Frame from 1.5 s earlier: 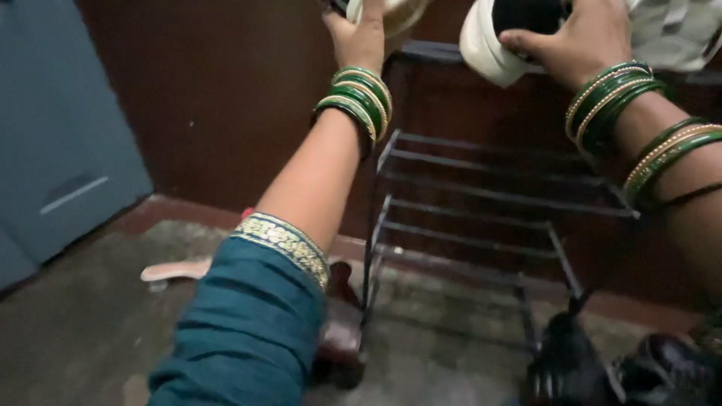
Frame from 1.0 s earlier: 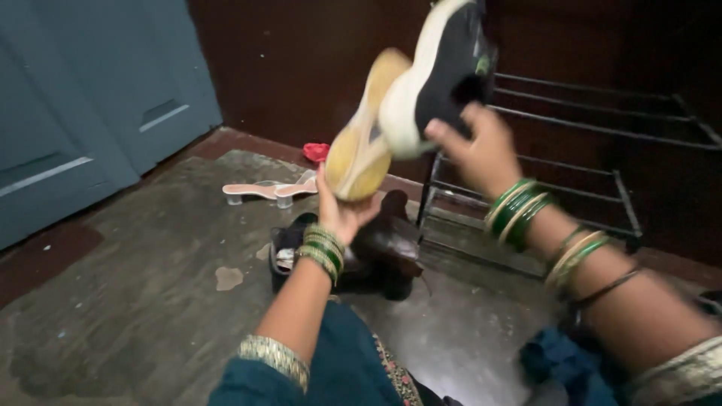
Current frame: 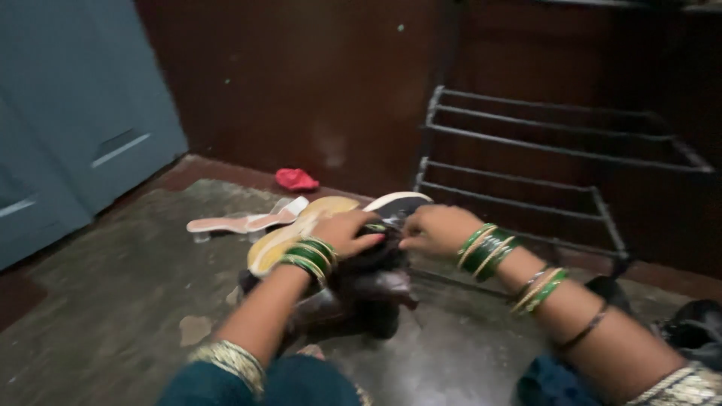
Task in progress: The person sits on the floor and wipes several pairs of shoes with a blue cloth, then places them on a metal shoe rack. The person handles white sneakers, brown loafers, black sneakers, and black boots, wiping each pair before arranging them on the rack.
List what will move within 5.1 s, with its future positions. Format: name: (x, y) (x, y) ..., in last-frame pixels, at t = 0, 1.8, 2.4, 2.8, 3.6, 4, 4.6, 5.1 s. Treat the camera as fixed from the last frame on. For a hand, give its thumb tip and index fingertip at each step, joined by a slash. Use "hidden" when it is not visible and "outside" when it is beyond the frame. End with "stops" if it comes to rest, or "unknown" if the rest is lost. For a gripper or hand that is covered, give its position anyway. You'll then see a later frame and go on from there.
black sneaker with white and tan sole: (389, 217) hidden (367, 210) stops
white sneaker with pink insole: hidden hidden outside (683, 279) (481, 332) (482, 332) (483, 327) (469, 350)
white sneaker with pink insole: hidden hidden outside outside (546, 330) stops

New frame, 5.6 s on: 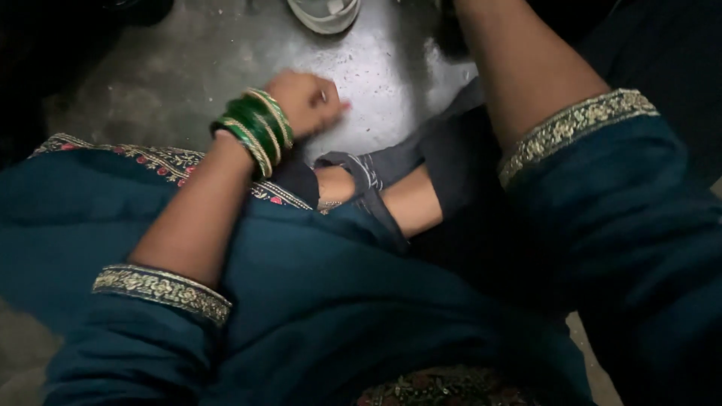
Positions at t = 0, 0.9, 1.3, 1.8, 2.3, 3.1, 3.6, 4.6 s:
white sneaker with pink insole: (325, 14) outside (311, 12) outside (303, 3) outside outside outside
left hand: (346, 108)/(328, 111) (358, 31)/(337, 30) (314, 4)/outside (316, 2)/outside (279, 5)/outside (312, 10)/outside outside outside
right hand: (403, 5)/(415, 3) outside outside outside outside outside outside outside

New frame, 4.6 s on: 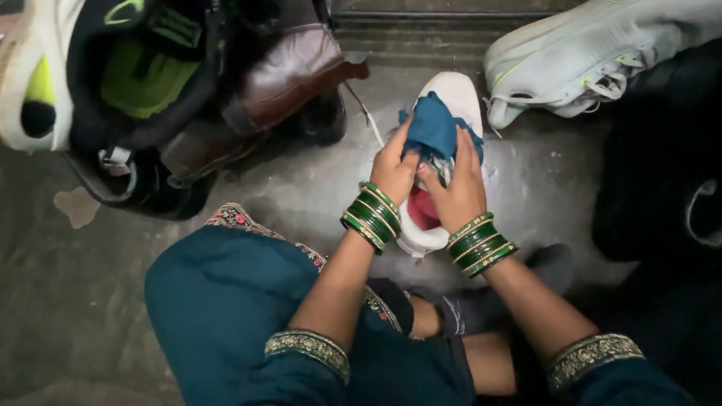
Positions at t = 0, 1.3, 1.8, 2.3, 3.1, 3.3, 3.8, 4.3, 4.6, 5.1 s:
white sneaker with pink insole: (592, 56) (592, 56) (592, 56) (538, 59) (582, 60) (576, 52) (572, 90) (519, 134) (496, 139) (506, 128)
blue cloth: (435, 130) (486, 110) (559, 86) (627, 64) (593, 60) (584, 59) (564, 56) (568, 62) (500, 75) (499, 44)
left hand: (413, 150)/(410, 113) (459, 99)/(468, 71) (554, 155)/(560, 78) (523, 97)/(520, 95) (543, 113)/(534, 44) (548, 88)/(543, 51) (495, 142)/(486, 134) (538, 142)/(513, 142) (534, 190)/(523, 187) (561, 178)/(527, 160)
right hand: (422, 169)/(460, 127) (493, 85)/(511, 59) unknown

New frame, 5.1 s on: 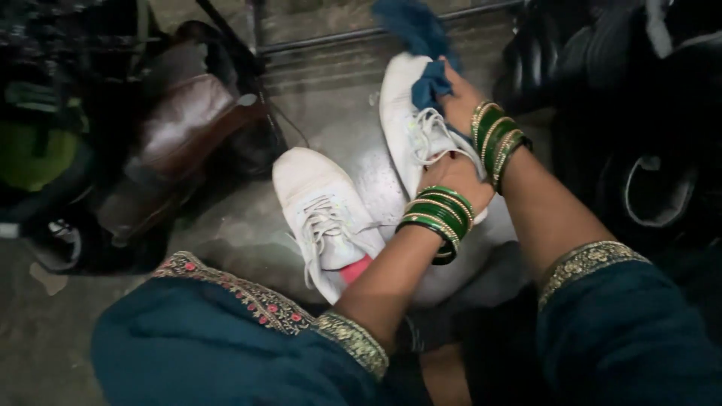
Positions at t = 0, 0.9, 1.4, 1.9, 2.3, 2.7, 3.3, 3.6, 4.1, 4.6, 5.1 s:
white sneaker with pink insole: (327, 223) (345, 239) (349, 229) (339, 220) (350, 228) (349, 234) (320, 187) (343, 151) (432, 170) (422, 177) (413, 183)
white sneaker with pink insole: (429, 135) (413, 175) (413, 175) (413, 175) (413, 175) (413, 175) (407, 180) (378, 247) (348, 194) (335, 187) (328, 182)
blue cloth: (420, 51) (421, 112) (324, 167) (327, 137) (357, 144) (479, 113) (504, 156) stops
left hand: (493, 177)/(462, 162) (325, 191)/(298, 166) (315, 180)/(293, 154) (317, 184)/(295, 159) (327, 188)/(303, 166) (369, 237)/(318, 188) (291, 193)/(273, 166) (295, 174)/(282, 117) (431, 201)/(409, 171) (374, 270)/(347, 244) (378, 228)/(366, 220)
right hand: (443, 98)/(442, 63) (416, 118)/(424, 98) (336, 217)/(321, 176) (342, 182)/(333, 144) (386, 163)/(382, 155) (525, 129)/(550, 99) (434, 188)/(435, 141) (402, 188)/(393, 162) (441, 154)/(455, 129) (411, 254)/(432, 212) (414, 233)/(415, 210)

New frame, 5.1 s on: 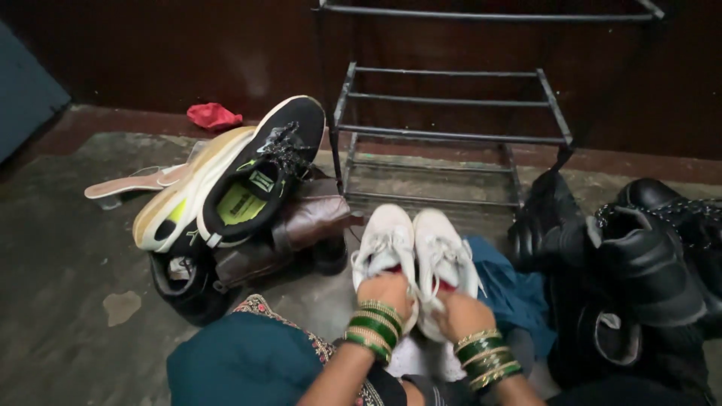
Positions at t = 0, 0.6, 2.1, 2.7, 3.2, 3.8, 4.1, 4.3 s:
black sneaker with white and tan sole: (262, 171) (262, 171) (262, 171) (193, 229) (181, 233) (187, 243) (165, 245) (175, 252)
white sneaker with pink insole: (443, 265) (417, 170) (395, 169) stops
white sneaker with pink insole: (386, 257) (370, 170) (353, 170) stops
blue cloth: (510, 288) (510, 288) (409, 277) (314, 227) (321, 228) (308, 234) (337, 263) (336, 260)
brown leather ankle boot: (310, 217) (310, 217) (310, 217) (273, 221) (282, 220) (279, 239) (290, 239) (286, 249)
left hand: (410, 300)/(402, 294) (386, 193)/(386, 193) (404, 278)/(397, 260) (238, 219)/(214, 193) (244, 214)/(227, 193) (265, 236)/(237, 224) (246, 228)/(216, 220) (253, 244)/(231, 244)
right hand: (434, 312)/(437, 297) (416, 203)/(410, 191) (423, 281)/(421, 270) (302, 223)/(311, 203) (311, 226)/(323, 214) (301, 235)/(315, 221) (318, 248)/(331, 234) (326, 273)/(336, 259)

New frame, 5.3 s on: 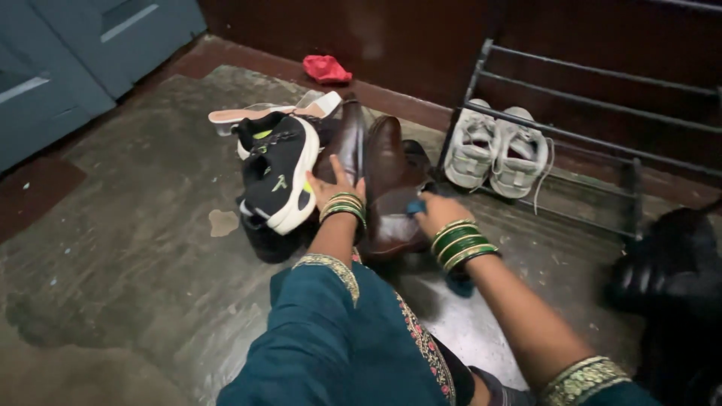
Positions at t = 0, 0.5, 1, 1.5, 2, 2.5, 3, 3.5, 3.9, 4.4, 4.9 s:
blue cloth: (434, 231) (457, 217) (558, 180) (578, 288) (557, 257) (554, 237) (559, 294) (522, 209) (529, 226) (512, 219) (522, 254)
brown leather ankle boot: (393, 186) (404, 179) (506, 176) (542, 265) (547, 263) (541, 263) (532, 264) (531, 280) (525, 283) (528, 266) (536, 263)
brown leather ankle boot: (344, 158) (373, 147) (458, 181) (501, 250) (492, 242) stops
left hand: (363, 180)/(330, 157) (356, 165)/(335, 144) (446, 143)/(459, 127) (511, 269)/(517, 254) (544, 280)/(534, 238) (536, 262)/(541, 226) (519, 255)/(525, 235) (532, 214)/(530, 211) (520, 246)/(528, 224) (504, 241)/(498, 222) (527, 271)/(526, 277)
right hand: (417, 211)/(422, 196) (422, 211)/(425, 199) (536, 140)/(539, 129) (556, 254)/(552, 252) (548, 256)/(536, 241) (544, 229)/(562, 213) (540, 276)/(553, 272) (535, 229)/(546, 205) (525, 282)/(550, 266) (542, 268)/(550, 258) (541, 268)/(556, 263)

